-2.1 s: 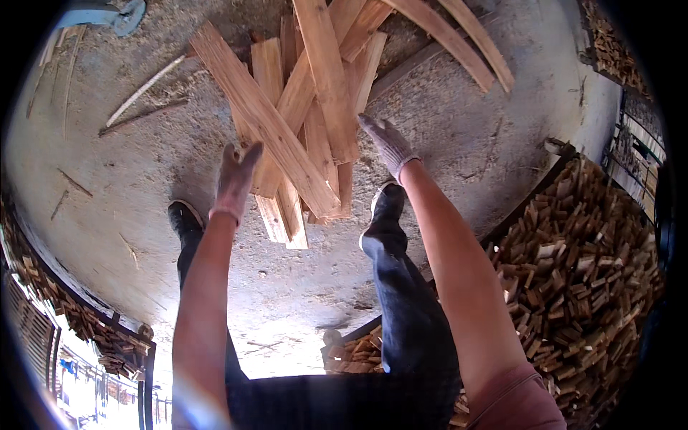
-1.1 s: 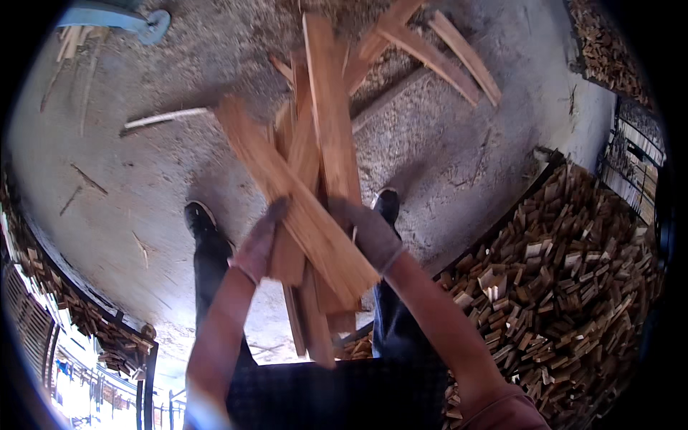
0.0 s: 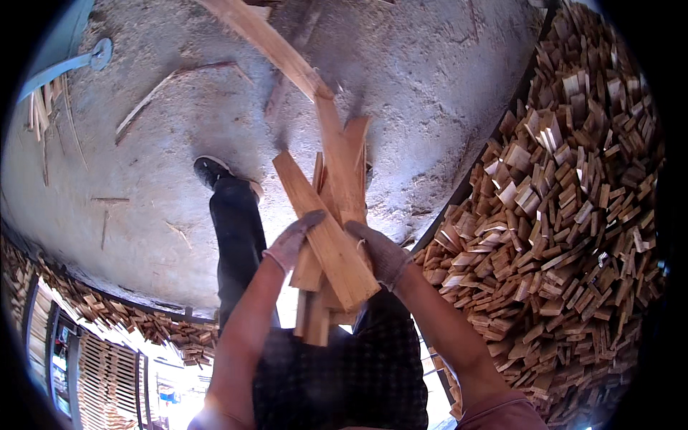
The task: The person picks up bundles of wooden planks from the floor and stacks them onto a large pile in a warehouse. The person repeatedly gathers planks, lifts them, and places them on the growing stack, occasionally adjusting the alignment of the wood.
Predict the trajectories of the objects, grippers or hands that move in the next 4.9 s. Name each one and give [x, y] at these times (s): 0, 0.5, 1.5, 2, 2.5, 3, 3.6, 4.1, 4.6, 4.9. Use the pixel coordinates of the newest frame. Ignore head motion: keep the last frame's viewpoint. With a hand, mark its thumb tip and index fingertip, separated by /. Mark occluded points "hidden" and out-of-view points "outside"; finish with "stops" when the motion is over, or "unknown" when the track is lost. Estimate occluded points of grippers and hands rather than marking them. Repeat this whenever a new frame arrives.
bundle of wooden planks: [333, 231] [337, 220] [513, 338] hidden outside outside outside hidden hidden hidden
left hand: [314, 218]/[323, 215] [314, 199]/[314, 199] [429, 366]/[406, 272] unknown
right hand: [353, 224]/[340, 230] [359, 231]/[340, 240] outside/[456, 420] unknown

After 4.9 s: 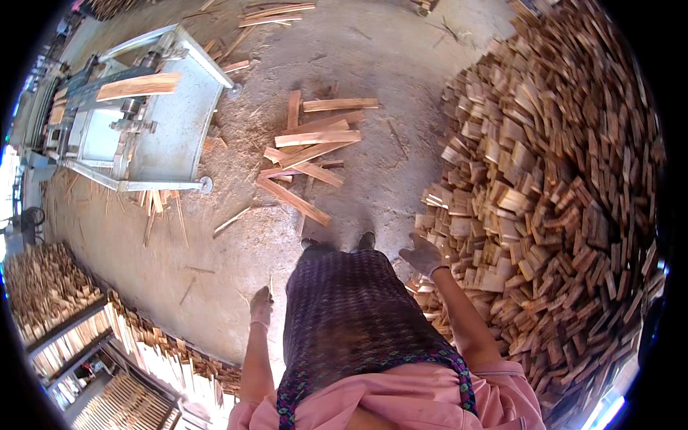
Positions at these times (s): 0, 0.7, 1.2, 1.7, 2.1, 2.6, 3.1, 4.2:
left hand: [267, 285]/[270, 289] [297, 288]/[300, 288] [335, 255]/[330, 253] [363, 239]/[369, 242] [350, 177]/[354, 180] [400, 136]/[403, 144] [404, 132]/[407, 133] [337, 176]/[339, 183]
right hand: [402, 252]/[414, 235] [401, 180]/[405, 170] [419, 136]/[419, 129] [410, 96]/[407, 92] [431, 66]/[425, 63] [406, 20]/[409, 23] [377, 8]/[382, 10] [362, 29]/[353, 25]

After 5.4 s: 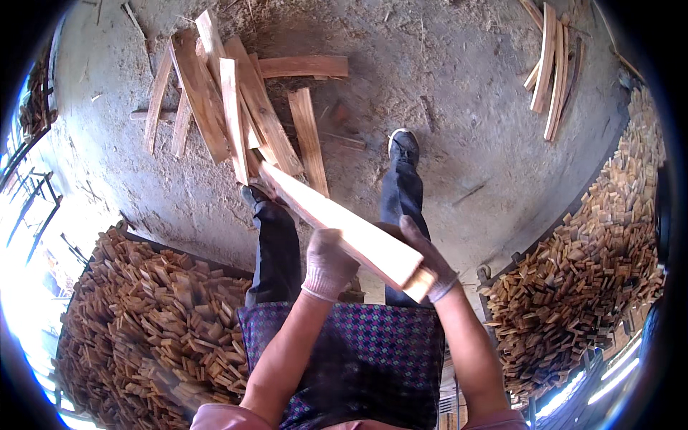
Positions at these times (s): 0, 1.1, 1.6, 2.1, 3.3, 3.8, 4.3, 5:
pair of narrow wooden planks: [344, 231] [535, 50] stops
bundle of pale wooden planks: [237, 107] [237, 107] [237, 107] [237, 107] [245, 129] [242, 116] [228, 104] [240, 138]
left hand: [334, 232]/[346, 219] [333, 239]/[328, 231] [302, 245]/[301, 234] [287, 238]/[289, 225] [231, 118]/[212, 118] [227, 116]/[221, 119] [194, 111]/[220, 102] [237, 145]/[256, 137]
right hand: [400, 225]/[373, 234] [479, 191]/[485, 171] [339, 159]/[356, 144] [331, 118]/[341, 118] [290, 100]/[312, 108] [271, 98]/[292, 80] [240, 59]/[263, 57] [281, 77]/[300, 87]

